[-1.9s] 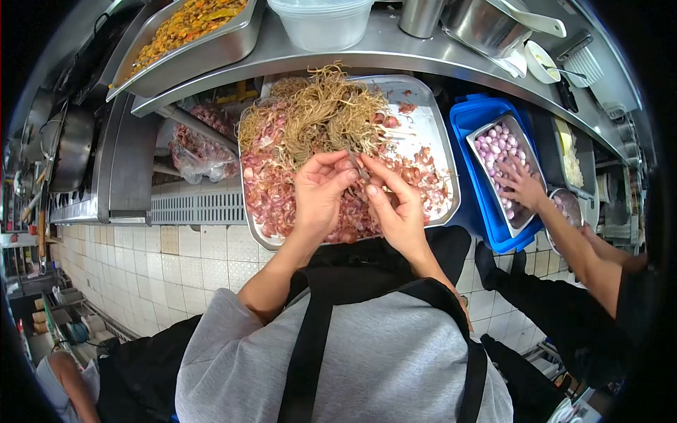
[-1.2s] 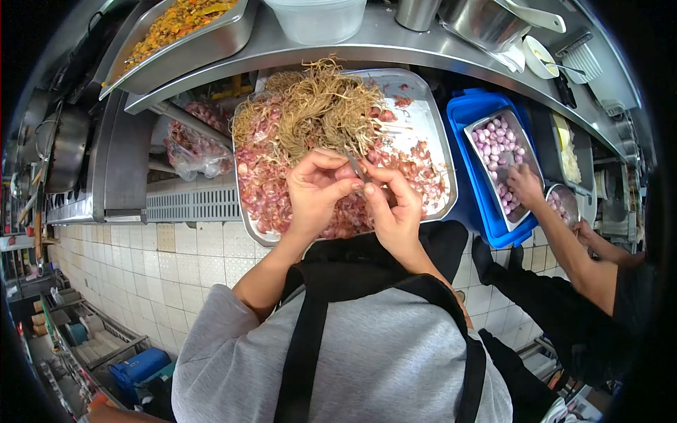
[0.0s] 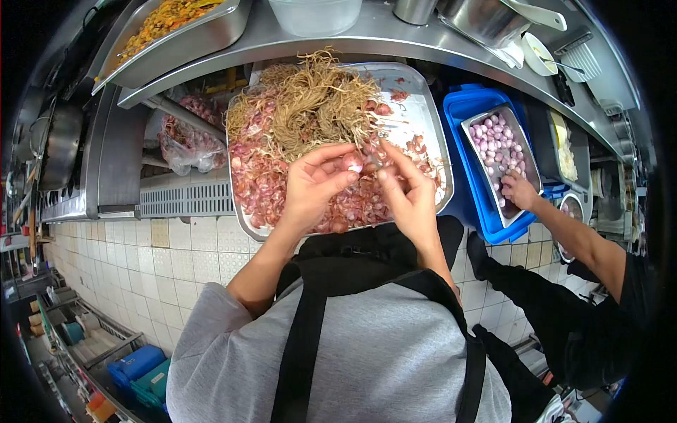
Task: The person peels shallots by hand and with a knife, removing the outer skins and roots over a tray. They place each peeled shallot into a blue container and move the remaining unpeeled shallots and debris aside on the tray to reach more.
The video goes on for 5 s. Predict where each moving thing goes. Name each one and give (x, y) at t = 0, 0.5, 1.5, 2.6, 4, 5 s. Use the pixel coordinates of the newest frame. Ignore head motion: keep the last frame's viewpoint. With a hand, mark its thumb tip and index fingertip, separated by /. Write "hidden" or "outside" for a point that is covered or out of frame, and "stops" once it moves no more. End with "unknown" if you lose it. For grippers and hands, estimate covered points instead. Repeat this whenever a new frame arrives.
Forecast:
green-handled paring knife: (385, 169) (378, 188) (411, 202) (426, 208) (431, 210) (419, 207)
small purple shallot: (353, 164) (361, 172) (390, 185) (406, 177) (410, 187) (398, 184)
left hand: (353, 178)/(351, 148) (357, 185)/(357, 154) (388, 199)/(399, 171) (404, 184)/(407, 161) (405, 198)/(408, 182) (399, 197)/(405, 169)
right hand: (382, 176)/(386, 144) (383, 184)/(371, 166) (415, 210)/(414, 184) (426, 217)/(428, 184) (429, 219)/(432, 194) (421, 217)/(420, 187)

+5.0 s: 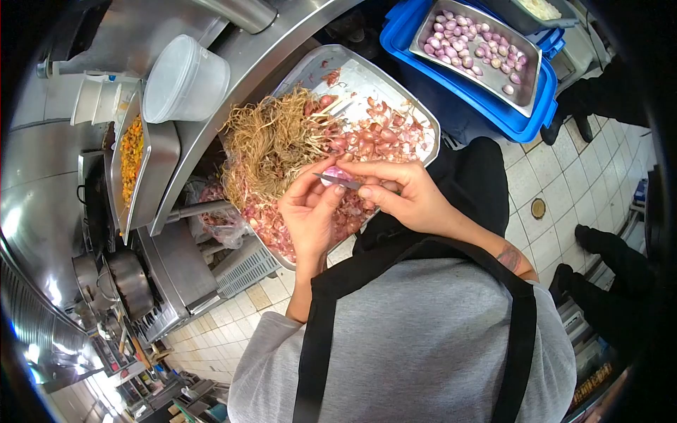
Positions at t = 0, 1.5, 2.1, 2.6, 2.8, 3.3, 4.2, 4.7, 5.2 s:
green-handled paring knife: (357, 186) (359, 182) (368, 168) (369, 168) (362, 186) (373, 179) (363, 173) (365, 179) (369, 160)
right hand: (365, 194)/(345, 168) (365, 186)/(344, 173) (373, 172)/(354, 157) (377, 177)/(361, 156) (367, 191)/(348, 167) (375, 168)/(355, 158) (370, 183)/(351, 163) (372, 185)/(351, 169) (378, 167)/(363, 148)

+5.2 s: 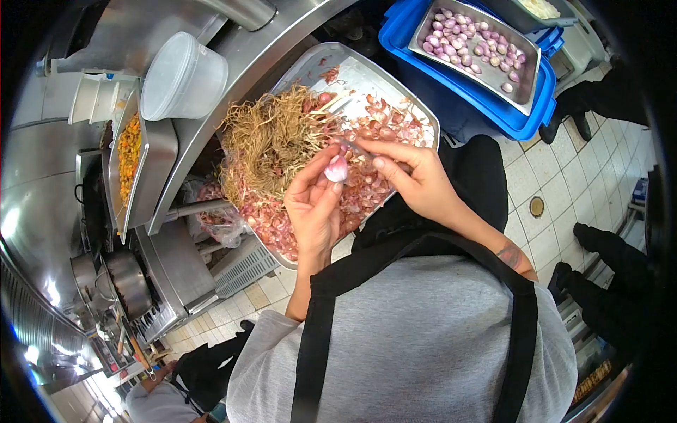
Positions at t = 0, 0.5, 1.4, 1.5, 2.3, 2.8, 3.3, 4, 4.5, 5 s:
green-handled paring knife: (369, 157) (359, 184) (372, 164) (380, 153) (398, 148) (399, 141) (391, 148) (342, 192) (331, 185) (336, 178)
left hand: (341, 184)/(326, 156) (342, 189)/(330, 163) (341, 191)/(314, 144) (344, 180)/(317, 142) (393, 77)/(379, 46) (335, 142)/(335, 137) (341, 155)/(335, 142) (295, 179)/(290, 172) (304, 179)/(292, 171) (313, 177)/(305, 171)
right hand: (378, 164)/(363, 144) (371, 192)/(350, 173) (374, 173)/(354, 151) (383, 159)/(367, 138) (407, 157)/(402, 141) (411, 151)/(400, 128) (403, 157)/(392, 139) (325, 178)/(318, 180) (315, 176)/(309, 173) (317, 168)/(317, 170)

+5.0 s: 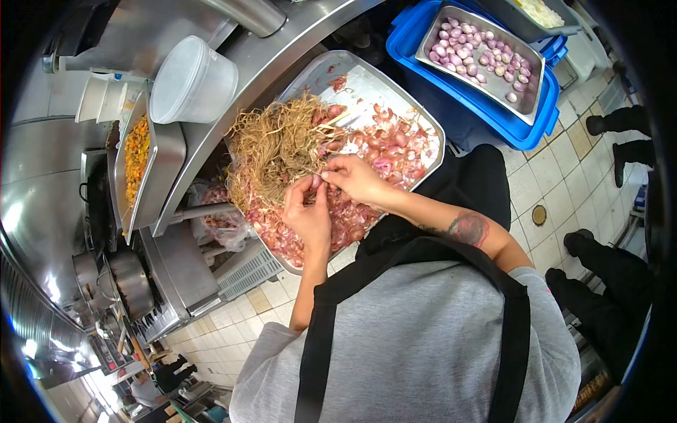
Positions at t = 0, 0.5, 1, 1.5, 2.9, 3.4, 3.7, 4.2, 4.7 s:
green-handled paring knife: (343, 186) (348, 179) (344, 157) (342, 185) (347, 184) (362, 168) (352, 187) (352, 181) (362, 177)
round reddish-purple shallot: (315, 182) (314, 175) (311, 169) (322, 179) (324, 176) (330, 174) (334, 178) (334, 179) (333, 172)
left hand: (320, 184)/(312, 179) (312, 179)/(304, 169) (304, 175)/(300, 159) (319, 185)/(308, 174) (329, 186)/(315, 166) (331, 184)/(320, 160) (337, 185)/(322, 162) (336, 188)/(323, 166) (334, 181)/(323, 157)
right hand: (324, 176)/(324, 178) (330, 168)/(329, 174) (346, 163)/(335, 146) (346, 191)/(332, 167) (359, 193)/(341, 169) (370, 176)/(350, 157) (359, 191)/(340, 166) (361, 187)/(343, 168) (370, 181)/(354, 161)

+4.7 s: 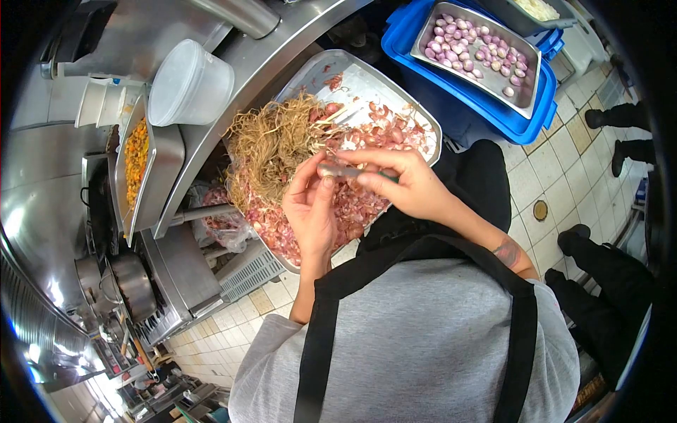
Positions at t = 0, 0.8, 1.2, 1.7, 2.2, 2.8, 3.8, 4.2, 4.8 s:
green-handled paring knife: (357, 173) (367, 179) (362, 161) (352, 179) (371, 170) (379, 174) (354, 179) (380, 179) (363, 179)
round reddish-purple shallot: (328, 169) (334, 170) (334, 166) (334, 181) (349, 161) (350, 169) (332, 175) (343, 173) (336, 174)
left hand: (330, 178)/(318, 155) (337, 178)/(313, 149) (333, 172)/(321, 150) (340, 184)/(325, 160) (342, 168)/(335, 149) (352, 177)/(338, 152) (330, 179)/(331, 162) (336, 179)/(337, 154) (342, 182)/(332, 157)
right hand: (365, 177)/(348, 158) (365, 167)/(346, 161) (366, 164)/(354, 145) (358, 184)/(342, 166) (366, 158)/(351, 150) (380, 156)/(362, 152) (361, 184)/(344, 165) (377, 168)/(355, 164) (367, 182)/(348, 158)

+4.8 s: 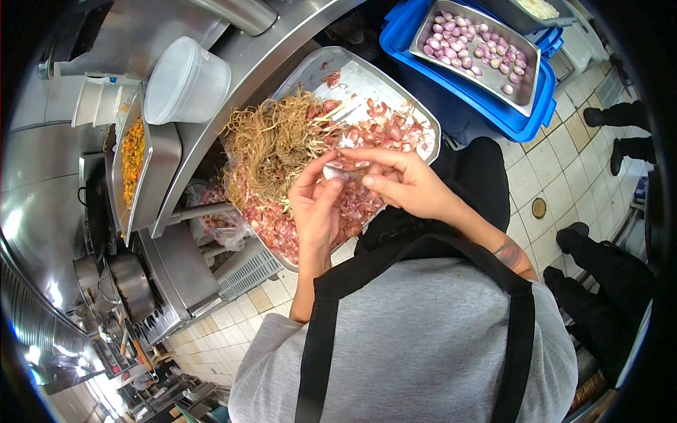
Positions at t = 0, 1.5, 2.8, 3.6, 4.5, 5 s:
green-handled paring knife: (362, 177) (378, 174) (371, 163) (376, 151) (370, 170) (370, 172)
right hand: (366, 180)/(346, 156) (375, 164)/(354, 152) (374, 171)/(357, 151) (382, 158)/(369, 138) (376, 180)/(358, 155) (375, 178)/(357, 161)

